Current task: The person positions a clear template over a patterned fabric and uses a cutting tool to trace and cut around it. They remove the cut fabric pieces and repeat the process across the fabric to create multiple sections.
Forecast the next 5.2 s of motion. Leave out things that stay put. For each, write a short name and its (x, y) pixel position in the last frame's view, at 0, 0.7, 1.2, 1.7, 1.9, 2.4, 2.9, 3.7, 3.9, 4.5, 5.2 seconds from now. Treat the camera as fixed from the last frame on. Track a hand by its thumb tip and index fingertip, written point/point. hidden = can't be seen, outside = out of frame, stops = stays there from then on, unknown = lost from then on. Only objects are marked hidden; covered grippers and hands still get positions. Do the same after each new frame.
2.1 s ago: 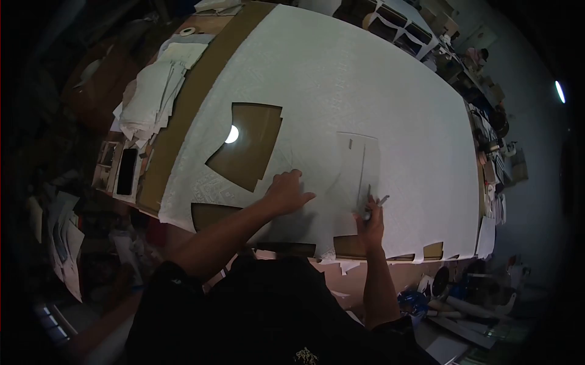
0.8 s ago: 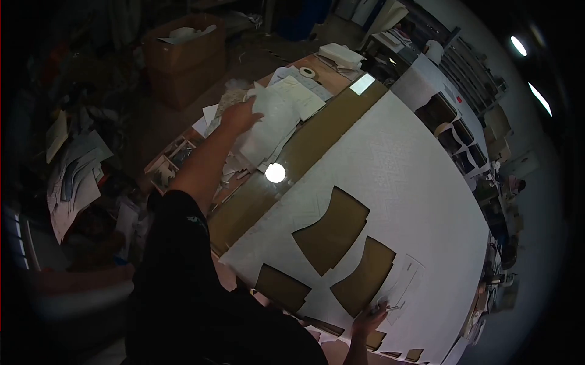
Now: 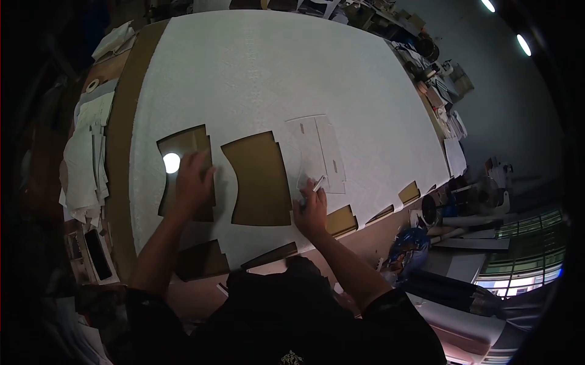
metal cutting knife: (314, 189) (358, 177) stops
left hand: (210, 170)/(203, 151) (308, 188)/(309, 169) (310, 166)/(305, 142) stops
right hand: (297, 202)/(305, 187) (347, 197)/(353, 183) (342, 191)/(349, 176) stops

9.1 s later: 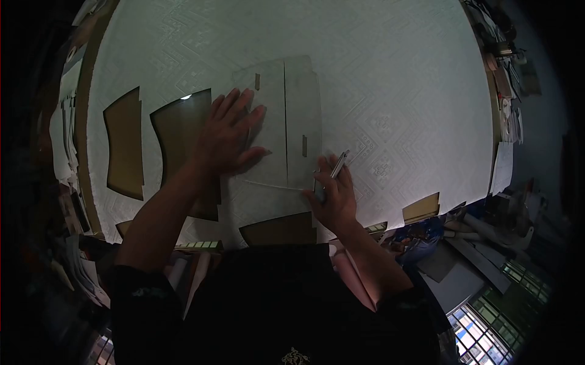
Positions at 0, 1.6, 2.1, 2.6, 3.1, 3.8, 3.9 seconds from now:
clear plastic template: (278, 121) (278, 119) (278, 121) (277, 124) (272, 126) (269, 131) (272, 132)

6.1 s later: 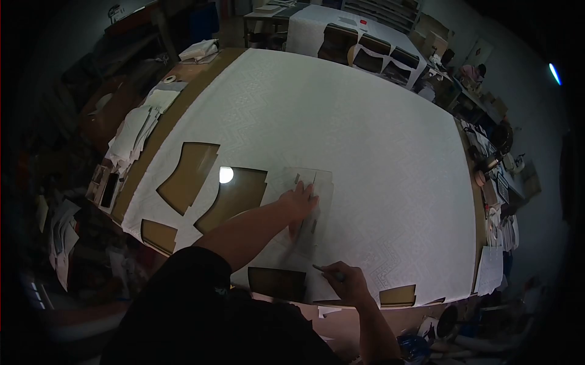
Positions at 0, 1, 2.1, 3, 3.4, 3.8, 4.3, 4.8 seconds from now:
metal cutting knife: (328, 272) (325, 270) (328, 267) (332, 264) (328, 257) (325, 259) (317, 260) (277, 244)
right hand: (324, 275)/(326, 269) (321, 274)/(323, 268) (323, 272)/(326, 265) (328, 268)/(332, 261) (325, 261)/(328, 254) (321, 263)/(323, 257) (312, 262)/(314, 256) (272, 243)/(273, 237)

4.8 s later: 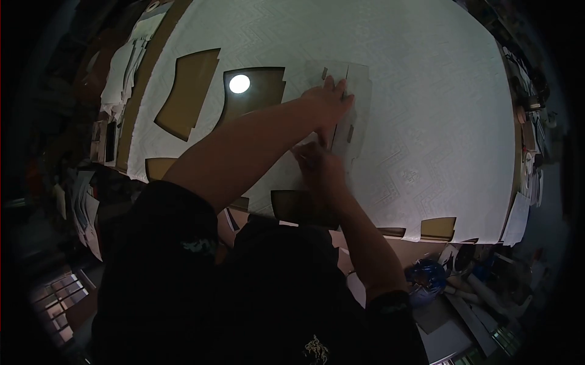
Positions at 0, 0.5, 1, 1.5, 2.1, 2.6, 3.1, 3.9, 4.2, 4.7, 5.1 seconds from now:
metal cutting knife: (304, 160) (316, 176) (349, 207) (342, 198) (346, 202) (360, 200) (360, 190) (356, 181) (355, 181) (375, 187) (389, 178)
right hand: (298, 160)/(299, 152) (313, 187)/(314, 176) (342, 207)/(345, 198) (335, 200)/(343, 195) (342, 200)/(350, 198) (354, 198)/(362, 197) (357, 186)/(363, 185) (350, 179)/(356, 179) (350, 181)/(356, 181) (371, 187)/(378, 185) (385, 178)/(391, 175)

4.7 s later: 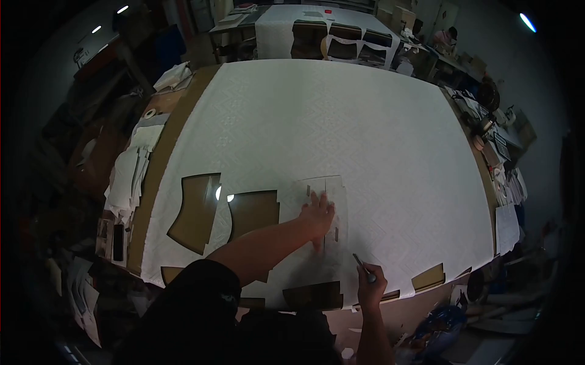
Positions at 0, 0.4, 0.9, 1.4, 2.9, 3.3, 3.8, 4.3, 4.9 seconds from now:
metal cutting knife: (364, 267) (373, 257) (375, 252) (362, 250) (360, 265) (361, 264) (358, 257) (357, 256) (356, 206)
right hand: (361, 268)/(366, 265) (370, 258)/(374, 255) (374, 251)/(377, 247) (362, 253)/(361, 249) (356, 266)/(360, 263) (358, 265)/(362, 262) (355, 254)/(360, 254) (353, 253)/(357, 254) (352, 207)/(358, 205)

